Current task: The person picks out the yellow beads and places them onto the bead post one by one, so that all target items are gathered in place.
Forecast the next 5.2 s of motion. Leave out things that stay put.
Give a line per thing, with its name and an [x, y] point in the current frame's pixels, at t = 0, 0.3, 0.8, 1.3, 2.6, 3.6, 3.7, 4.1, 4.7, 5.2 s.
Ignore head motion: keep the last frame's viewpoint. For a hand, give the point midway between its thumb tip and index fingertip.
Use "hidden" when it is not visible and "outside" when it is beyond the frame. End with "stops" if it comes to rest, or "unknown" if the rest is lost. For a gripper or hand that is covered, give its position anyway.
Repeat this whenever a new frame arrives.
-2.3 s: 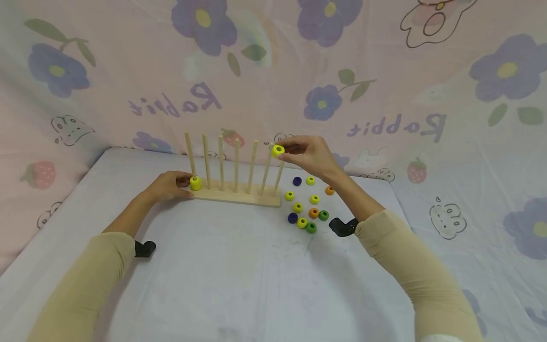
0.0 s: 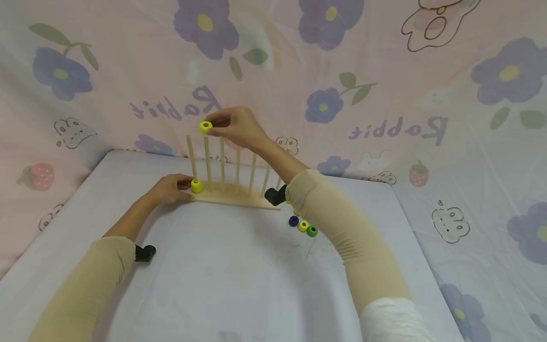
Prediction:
yellow bead: [206, 126] [195, 128] [189, 128] [187, 135] [195, 179] stops
right hand: [206, 126] [195, 127] [189, 128] [187, 135] [208, 119] [264, 127] [267, 127] [283, 134] [305, 155] [314, 173]

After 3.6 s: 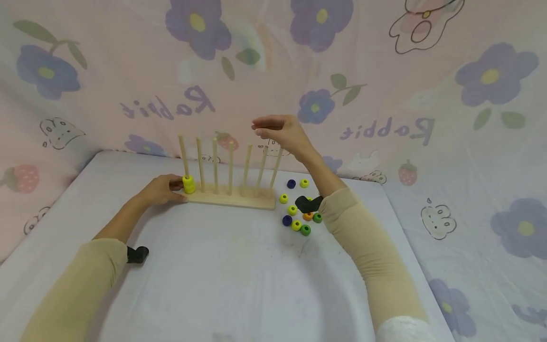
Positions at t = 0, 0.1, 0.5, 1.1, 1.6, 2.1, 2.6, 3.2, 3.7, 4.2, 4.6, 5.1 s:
yellow bead: [309, 199] [309, 199] [309, 199] [309, 199] [309, 199] [309, 199] [309, 199] [309, 200] [308, 200] [308, 196] [310, 190] [309, 177]
right hand: [256, 127] [259, 127] [275, 134] [297, 155] [306, 173] [311, 185] [315, 195] [312, 201] [311, 201] [311, 196] [313, 190] [311, 178]

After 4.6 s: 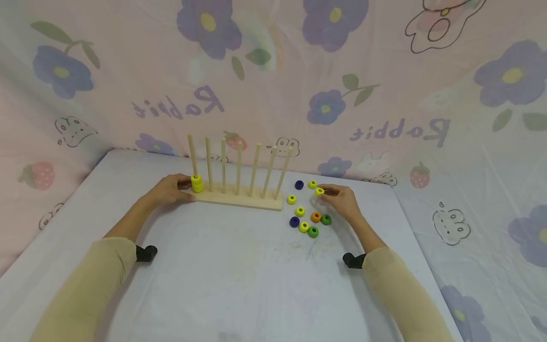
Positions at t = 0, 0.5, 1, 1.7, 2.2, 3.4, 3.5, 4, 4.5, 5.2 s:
yellow bead: [319, 192] [318, 179] [312, 165] [301, 146] [289, 137] [238, 125] [233, 125] [215, 124] [199, 126] [190, 129]
right hand: [321, 192] [319, 179] [314, 165] [303, 145] [290, 137] [236, 126] [232, 125] [215, 124] [199, 126] [191, 130]

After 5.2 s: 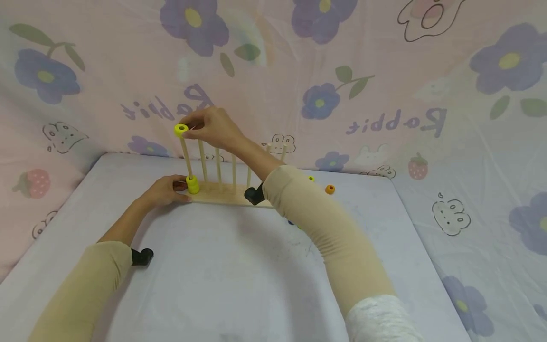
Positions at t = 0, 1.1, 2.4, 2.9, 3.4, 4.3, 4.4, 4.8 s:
yellow bead: [181, 129] [187, 162] [191, 175] stops
right hand: [181, 130] [183, 135] [233, 118] [265, 125] [284, 136] [312, 161] [315, 163] [318, 168]

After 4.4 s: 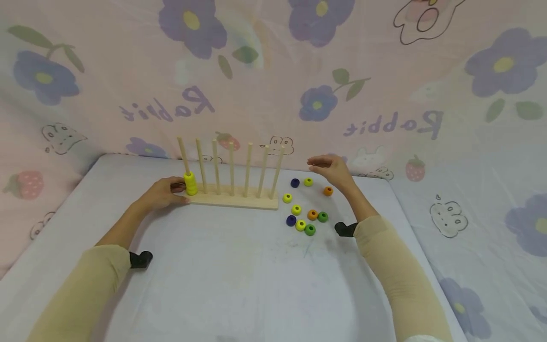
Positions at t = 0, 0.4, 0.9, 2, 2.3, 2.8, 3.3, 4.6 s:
yellow bead: [309, 181] [309, 181] [309, 181] [308, 181] [312, 177] [315, 172] [311, 165] [290, 137]
right hand: [312, 164] [315, 170] [314, 178] [311, 180] [315, 178] [316, 171] [312, 164] [291, 137]

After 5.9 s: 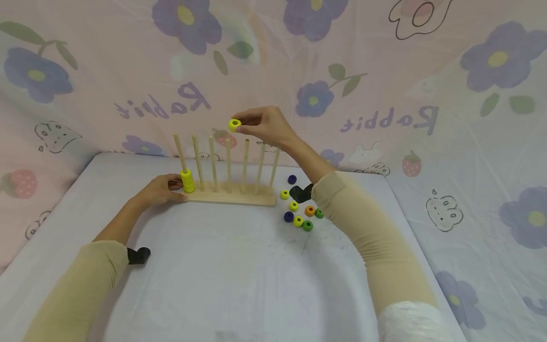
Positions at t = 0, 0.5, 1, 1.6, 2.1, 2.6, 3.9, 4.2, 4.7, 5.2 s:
yellow bead: [234, 124] [216, 123] [201, 122] [180, 125] [174, 128] [176, 137] [184, 169] stops
right hand: [234, 123] [217, 122] [201, 122] [181, 125] [175, 128] [175, 134] [195, 118] [214, 118] [238, 124] [259, 132]

